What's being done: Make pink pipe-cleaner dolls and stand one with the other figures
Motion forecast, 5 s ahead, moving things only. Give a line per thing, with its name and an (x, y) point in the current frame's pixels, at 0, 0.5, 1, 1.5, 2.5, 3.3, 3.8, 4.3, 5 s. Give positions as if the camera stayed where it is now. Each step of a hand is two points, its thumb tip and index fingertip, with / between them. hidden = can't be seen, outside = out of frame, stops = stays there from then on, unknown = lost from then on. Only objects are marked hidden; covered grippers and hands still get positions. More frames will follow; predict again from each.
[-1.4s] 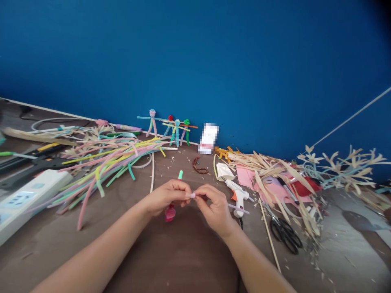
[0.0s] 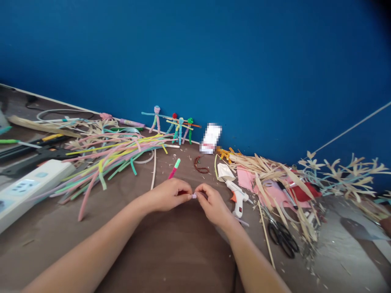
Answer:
lilac pipe cleaner: (195, 196) (199, 196) (198, 188) (200, 188) (198, 196) (198, 184) (198, 193) (196, 186) (199, 184)
left hand: (192, 196)/(189, 205) (189, 191)/(189, 196) (196, 189)/(193, 198) (193, 189)/(196, 190) (190, 196)/(190, 200) (193, 185)/(196, 186) (195, 196)/(193, 198) (191, 187)/(193, 189) (192, 183)/(195, 186)
right hand: (198, 193)/(195, 195) (198, 196)/(193, 195) (199, 191)/(195, 186) (199, 191)/(198, 187) (201, 195)/(199, 197) (202, 190)/(196, 189) (201, 191)/(199, 193) (198, 193)/(191, 188) (198, 191)/(193, 190)

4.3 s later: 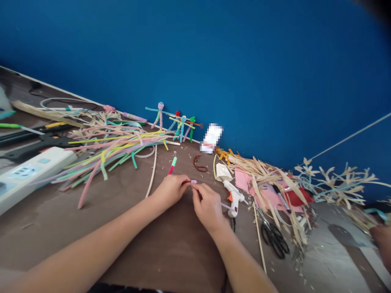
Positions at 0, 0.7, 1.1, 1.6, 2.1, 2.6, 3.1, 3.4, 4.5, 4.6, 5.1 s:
pink and red pipe-cleaner doll: (172, 171) (171, 169) (173, 168) (168, 171) (173, 168) (190, 179) (193, 182) (193, 183) (182, 193) (180, 193) (181, 196)
lilac pipe cleaner: (195, 183) (198, 181) (198, 190) (195, 182) (198, 185) (202, 182) (209, 178) (211, 198) (199, 182) (197, 183) (192, 206)
left hand: (190, 183)/(191, 185) (192, 180)/(194, 183) (190, 189)/(194, 192) (189, 183)/(189, 185) (192, 185)/(196, 188) (191, 185)/(198, 178) (160, 159)/(163, 154) (179, 185)/(196, 168) (195, 186)/(193, 187) (194, 186)/(192, 187) (189, 204)/(183, 209)
right hand: (196, 190)/(190, 185) (197, 188)/(192, 187) (201, 185)/(199, 186) (197, 190)/(191, 186) (197, 189)/(193, 179) (200, 185)/(198, 183) (207, 182)/(208, 180) (213, 181)/(214, 179) (199, 186)/(196, 184) (199, 186)/(195, 185) (195, 203)/(190, 203)

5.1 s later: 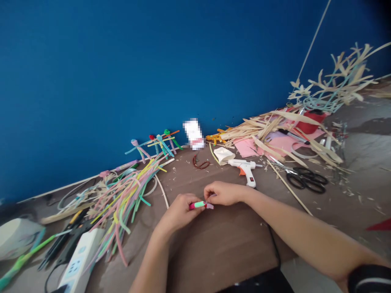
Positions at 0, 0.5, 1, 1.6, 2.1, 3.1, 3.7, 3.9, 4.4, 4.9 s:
pink and red pipe-cleaner doll: (193, 206) (193, 197) (190, 207) (193, 206) (196, 207) (193, 210) (192, 209) (192, 206) (197, 198) (197, 205)
lilac pipe cleaner: (210, 205) (208, 191) (197, 182) (199, 183) (200, 184) (207, 193) (215, 200) (215, 195) (223, 196) (219, 196)
left hand: (203, 207)/(202, 214) (199, 197)/(199, 202) (195, 185)/(196, 190) (201, 192)/(201, 192) (202, 192)/(203, 193) (203, 191)/(203, 191) (200, 190)/(199, 192) (199, 192)/(198, 185) (192, 184)/(194, 180) (202, 188)/(201, 188)
right hand: (211, 201)/(207, 204) (205, 193)/(205, 195) (203, 189)/(195, 188) (201, 188)/(197, 186) (202, 188)/(200, 189) (203, 184)/(205, 188) (199, 192)/(198, 189) (202, 188)/(201, 187) (206, 180)/(206, 180) (201, 186)/(201, 186)

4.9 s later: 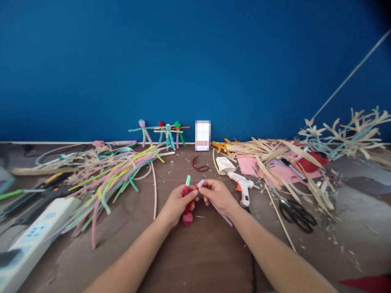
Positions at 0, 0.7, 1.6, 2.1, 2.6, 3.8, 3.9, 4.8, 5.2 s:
pink and red pipe-cleaner doll: (188, 206) (182, 204) (177, 194) (179, 203) (188, 205) (181, 191) (180, 190) (185, 197) (178, 188)
lilac pipe cleaner: (213, 203) (205, 211) (195, 185) (202, 201) (203, 212) (195, 174) (194, 173) (198, 200) (196, 186)
left hand: (198, 190)/(196, 191) (197, 213)/(196, 217) (191, 186)/(190, 194) (194, 204)/(192, 210) (191, 215)/(193, 222) (192, 177)/(190, 182) (190, 178)/(189, 182) (193, 203)/(185, 212) (191, 191)/(191, 195)
right hand: (198, 189)/(197, 188) (201, 214)/(204, 216) (198, 193)/(193, 194) (198, 201)/(199, 202) (199, 206)/(200, 208) (195, 178)/(194, 177) (193, 178)/(192, 177) (198, 195)/(194, 196) (197, 187)/(194, 191)

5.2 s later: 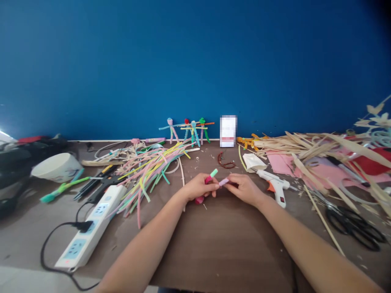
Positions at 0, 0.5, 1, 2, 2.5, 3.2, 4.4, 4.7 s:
pink and red pipe-cleaner doll: (206, 184) (206, 187) (198, 181) (195, 176) (210, 186) (209, 188) (197, 177) (200, 178)
lilac pipe cleaner: (224, 182) (223, 183) (216, 170) (209, 159) (224, 170) (229, 194) (203, 159) (204, 160)
left hand: (220, 187)/(219, 191) (221, 189)/(222, 192) (204, 168)/(205, 173) (198, 165)/(201, 167) (219, 178)/(218, 176) (223, 195)/(223, 198) (204, 166)/(202, 166) (205, 168)/(202, 167)
right hand: (225, 184)/(222, 187) (226, 183)/(222, 184) (224, 178)/(222, 170) (199, 288)/(188, 257) (229, 178)/(223, 175) (231, 196)/(229, 196) (220, 222)/(218, 201) (198, 285)/(196, 273)

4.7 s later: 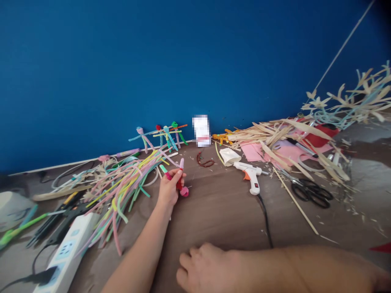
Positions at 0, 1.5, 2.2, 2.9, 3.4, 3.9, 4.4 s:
pink and red pipe-cleaner doll: (180, 183) (195, 190) (189, 186) (197, 193) (190, 183) (186, 187) (188, 194)
lilac pipe cleaner: (181, 164) (206, 186) (204, 177) (212, 187) (200, 175) (208, 181) (203, 175)
left hand: (183, 172)/(181, 171) (196, 184)/(201, 178) (195, 183)/(200, 181) (200, 191)/(206, 192) (193, 181)/(197, 179) (200, 186)/(201, 188) (198, 181)/(197, 184)
right hand: (191, 292)/(188, 280) (203, 180)/(201, 187) (201, 183)/(205, 186) (209, 184)/(210, 185) (204, 187)/(195, 182) (206, 182)/(204, 184) (204, 179)/(204, 170)

